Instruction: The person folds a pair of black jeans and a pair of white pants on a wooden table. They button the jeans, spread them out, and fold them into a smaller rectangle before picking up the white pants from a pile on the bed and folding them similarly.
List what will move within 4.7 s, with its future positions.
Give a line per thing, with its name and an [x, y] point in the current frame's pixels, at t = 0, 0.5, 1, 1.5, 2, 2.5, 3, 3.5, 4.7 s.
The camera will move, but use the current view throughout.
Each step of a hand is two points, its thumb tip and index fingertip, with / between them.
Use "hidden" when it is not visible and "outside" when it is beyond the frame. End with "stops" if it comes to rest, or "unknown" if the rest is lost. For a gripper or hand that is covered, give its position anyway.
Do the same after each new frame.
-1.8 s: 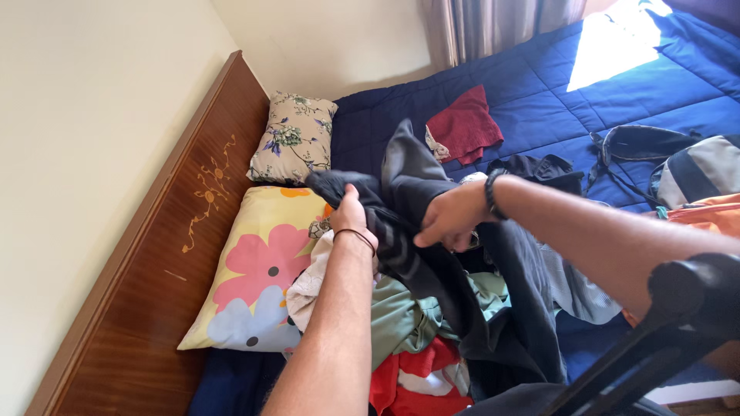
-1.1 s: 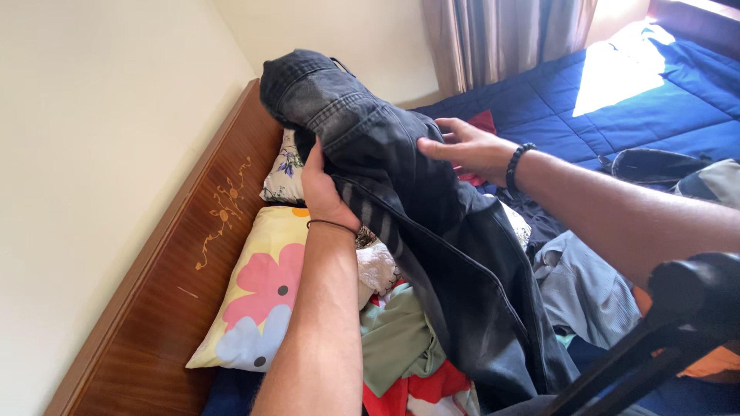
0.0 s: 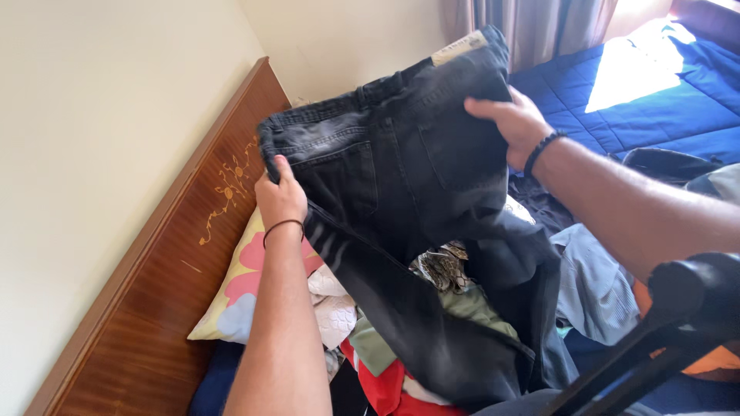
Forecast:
black faded jeans: [410, 202] [394, 240] [412, 252] [421, 278] [415, 318] outside outside outside outside
left hand: [285, 157]/[290, 173] [268, 176]/[266, 198] [310, 182]/[319, 187] [341, 191]/[353, 191] [325, 238]/[330, 233] outside outside unknown
right hand: [471, 102]/[467, 90] [460, 130]/[453, 141] [452, 151]/[447, 145] [436, 192]/[444, 200] [394, 234]/[391, 234] [284, 362]/[274, 360] outside outside unknown

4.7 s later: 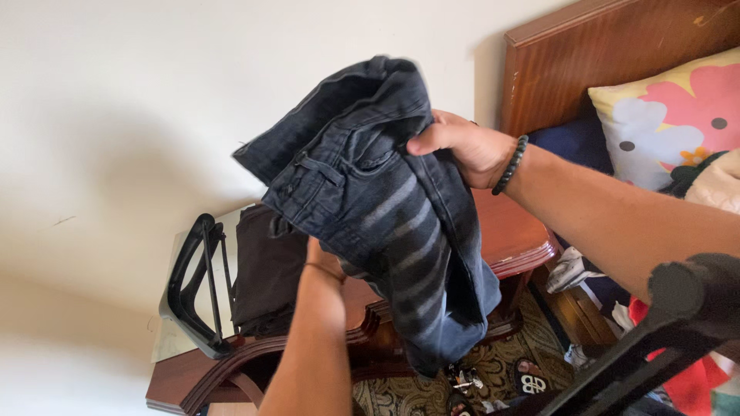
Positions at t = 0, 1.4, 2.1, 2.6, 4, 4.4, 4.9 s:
black faded jeans: [399, 225] [460, 243] [428, 214] [425, 222] [431, 236] [429, 234] [417, 240]
left hand: [327, 184]/[350, 164] [328, 201]/[331, 213] [405, 232]/[383, 214] [422, 283]/[402, 260] [451, 302]/[444, 309] [458, 295]/[450, 311] [395, 338]/[384, 354]
right hand: [410, 148]/[376, 127] [522, 122]/[525, 122] [466, 202]/[466, 198] [519, 284]/[520, 267] [568, 273]/[572, 274] [563, 266]/[570, 262] [486, 248]/[483, 244]

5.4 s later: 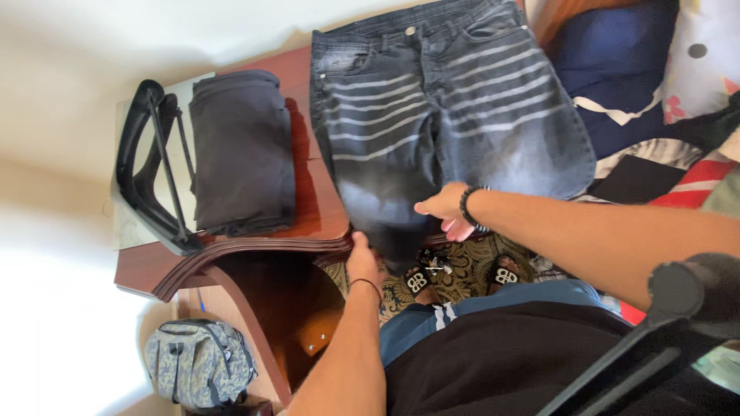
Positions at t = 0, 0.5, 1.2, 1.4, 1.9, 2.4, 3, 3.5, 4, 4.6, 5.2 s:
left hand: [357, 232]/[374, 241] [349, 205]/[371, 198] [326, 224]/[325, 237] [329, 229]/[309, 235] [308, 231]/[298, 234] [319, 217]/[309, 225] [399, 144]/[369, 130] [383, 137]/[353, 114] [389, 128]/[351, 105] [385, 128]/[353, 113] [436, 145]/[415, 117]
right hand: [420, 209]/[438, 214] [413, 167]/[405, 181] [415, 159]/[424, 168] [419, 178]/[421, 183] [425, 192]/[420, 185] [442, 181]/[435, 146] [441, 162]/[442, 131] [462, 110]/[464, 71] [457, 98]/[460, 60] [533, 101]/[551, 69] [592, 128]/[611, 108]

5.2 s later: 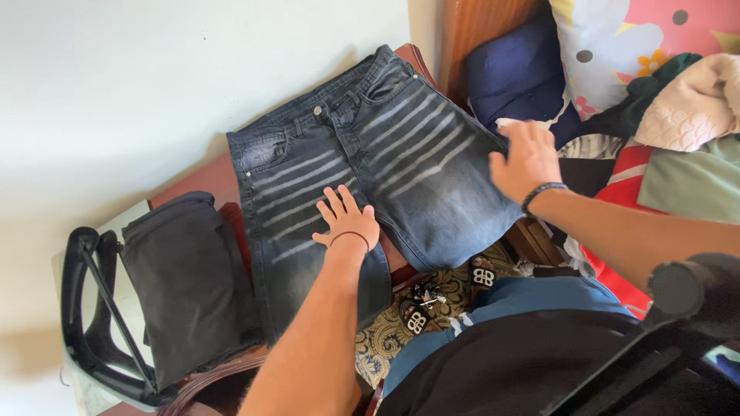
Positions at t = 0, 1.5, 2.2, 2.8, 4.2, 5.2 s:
left hand: [366, 207]/[340, 186] [332, 126]/[318, 104] [328, 117]/[313, 110] [329, 110]/[327, 113] [313, 112]/[313, 110] [316, 120]/[317, 112]
right hand: [496, 155]/[505, 132] [391, 189]/[370, 167] [362, 154]/[363, 151] [323, 127]/[340, 110] [322, 110]/[330, 109] [319, 113]/[322, 114]

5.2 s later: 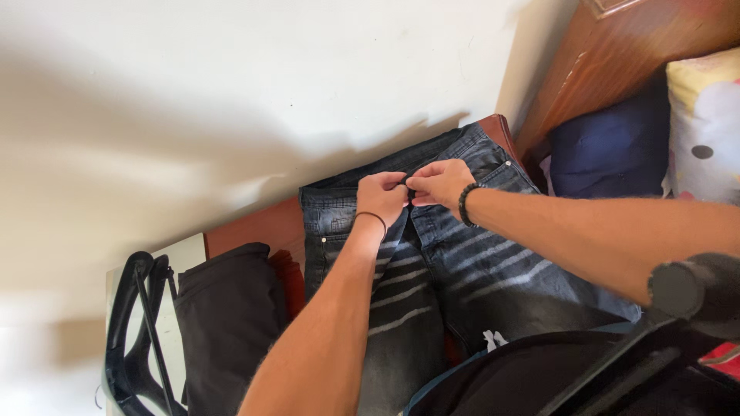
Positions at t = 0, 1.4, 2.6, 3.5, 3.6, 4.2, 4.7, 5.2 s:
black faded jeans: [430, 263] [432, 270] [427, 270] [425, 269] [425, 270] [424, 273] [427, 265] [435, 286]
left hand: [403, 185]/[404, 176] [395, 191]/[393, 187] [396, 197]/[396, 190] [394, 190]/[397, 187] [394, 189]/[396, 187] [394, 188]/[390, 185] [329, 205]/[285, 200] [309, 195]/[279, 188]
right hand: [410, 182]/[412, 182] [410, 190]/[403, 190] [404, 197]/[405, 194] [406, 192]/[410, 192] [404, 188]/[412, 188] [407, 193]/[411, 192] [481, 151]/[501, 128] [493, 154]/[497, 155]

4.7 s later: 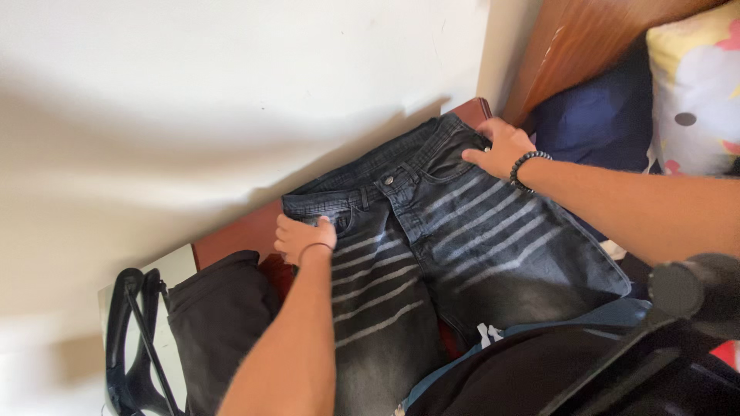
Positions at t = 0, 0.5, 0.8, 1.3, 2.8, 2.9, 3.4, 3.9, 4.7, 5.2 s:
black faded jeans: [422, 266] [431, 287] [448, 307] [496, 364] outside outside outside outside outside [417, 311]
left hand: [321, 216]/[276, 215] [299, 209]/[269, 204] [318, 214]/[297, 221] [429, 244]/[403, 246] outside outside outside outside [338, 400]/[278, 321] [330, 197]/[304, 172]
right hand: [464, 149]/[481, 126] [475, 153]/[479, 153] [465, 164]/[465, 165] [429, 247]/[441, 223] outside outside outside outside [581, 311]/[519, 243] [500, 352]/[512, 353]

